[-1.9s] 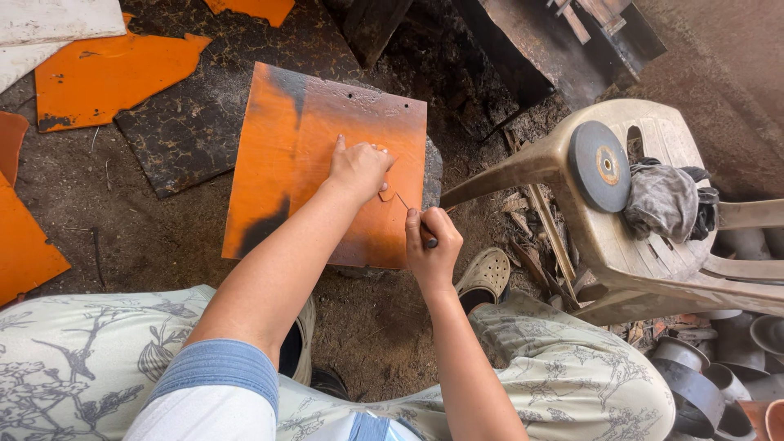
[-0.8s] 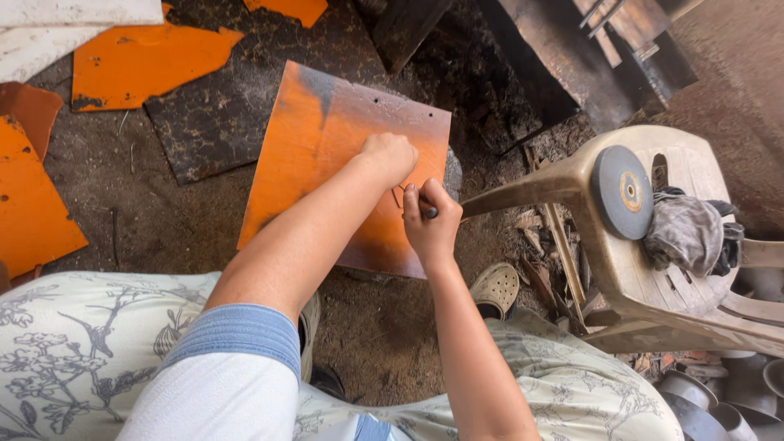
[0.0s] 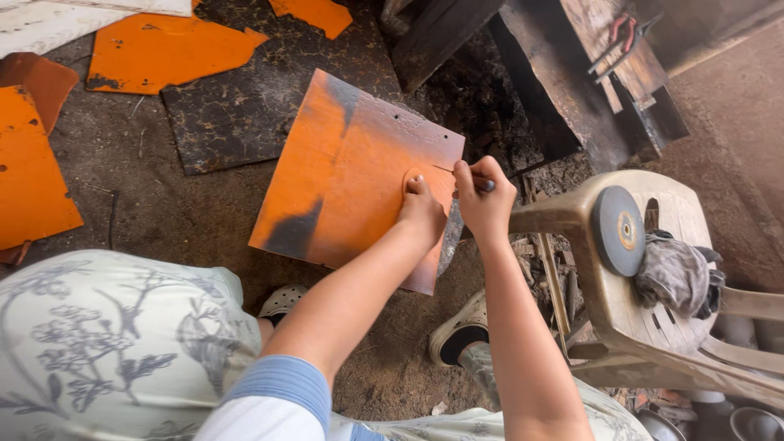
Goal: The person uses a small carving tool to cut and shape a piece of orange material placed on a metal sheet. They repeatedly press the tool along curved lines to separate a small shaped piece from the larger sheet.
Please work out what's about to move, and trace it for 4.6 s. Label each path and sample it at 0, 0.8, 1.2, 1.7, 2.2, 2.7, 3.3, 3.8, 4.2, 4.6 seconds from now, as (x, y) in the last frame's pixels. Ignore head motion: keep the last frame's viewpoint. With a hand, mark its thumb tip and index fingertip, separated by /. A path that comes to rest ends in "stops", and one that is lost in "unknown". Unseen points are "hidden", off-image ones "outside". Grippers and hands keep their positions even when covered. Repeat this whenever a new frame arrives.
awl with a dark wooden handle: (466, 178) (403, 182) (431, 164) (431, 160) (464, 177) (601, 218) (714, 274) (705, 269) (704, 266) (693, 264)
small flat orange template piece: (418, 190) (413, 189) (412, 190) (412, 192) (407, 190) (394, 194) (441, 197) (425, 204) (424, 224) (420, 222)
left hand: (432, 216)/(425, 201) (437, 209)/(442, 197) (421, 227)/(416, 199) (432, 230)/(417, 199) (430, 228)/(415, 195) (396, 183)/(385, 146) (436, 201)/(438, 201) (418, 239)/(418, 241) (424, 236)/(431, 210) (413, 244)/(419, 216)
right hand: (462, 163)/(468, 181) (396, 176)/(412, 184) (424, 151)/(435, 167) (429, 145)/(439, 162) (465, 162)/(473, 179) (613, 206)/(606, 215) (712, 258)/(716, 266) (691, 251)/(704, 264) (690, 248)/(702, 261) (676, 245)/(690, 261)

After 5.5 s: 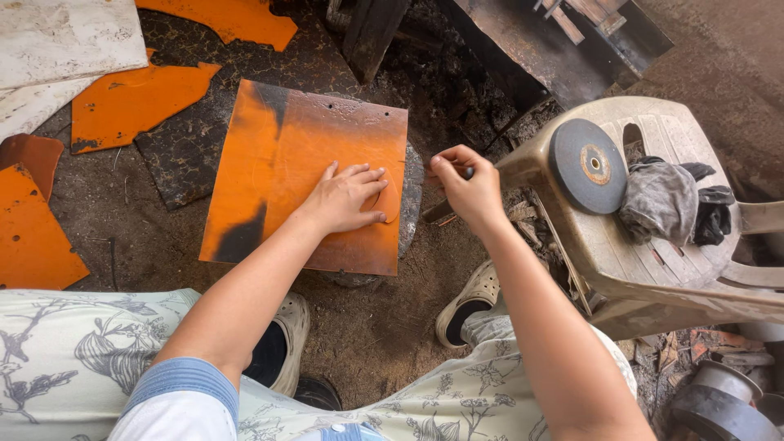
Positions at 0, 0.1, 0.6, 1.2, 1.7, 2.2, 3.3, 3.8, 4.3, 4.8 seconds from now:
awl with a dark wooden handle: (446, 169) (429, 172) (415, 171) (420, 168) (415, 169) (420, 187) (392, 238) (398, 236) (423, 247) (384, 255)
left hand: (383, 218)/(384, 180) (381, 218)/(383, 182) (379, 220)/(382, 184) (379, 219)/(383, 183) (378, 219)/(383, 184) (375, 216)/(379, 184) (375, 204)/(374, 188) stops
right hand: (436, 160)/(433, 164) (427, 164)/(425, 167) (415, 165)/(414, 171) (420, 161)/(420, 168) (415, 161)/(415, 171) (422, 179)/(421, 191) (396, 233)/(394, 245) (406, 234)/(405, 245) (417, 238)/(418, 248) (386, 250)/(389, 262)

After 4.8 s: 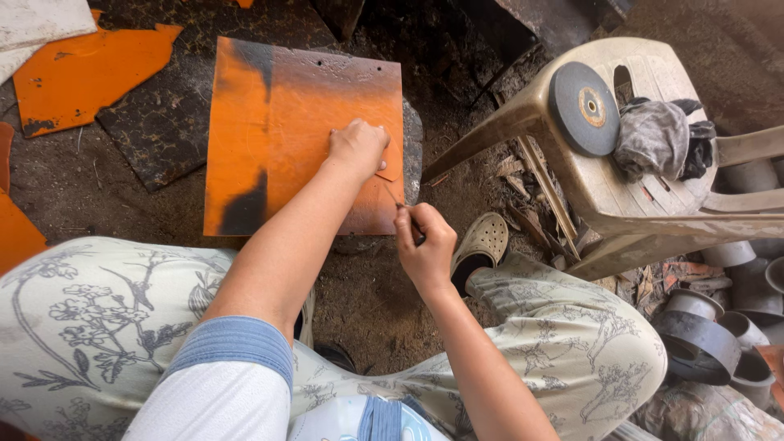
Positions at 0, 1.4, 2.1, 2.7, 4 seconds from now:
awl with a dark wooden handle: (404, 212) (497, 137) (384, 133) (379, 123) (382, 107)
left hand: (381, 164)/(381, 146) (388, 170)/(390, 163) (416, 190)/(404, 165) (408, 185)/(402, 164) (425, 204)/(400, 170)
right hand: (406, 207)/(409, 219) (493, 129)/(497, 129) (376, 112)/(389, 123) (367, 113)/(387, 117) (371, 93)/(395, 98)

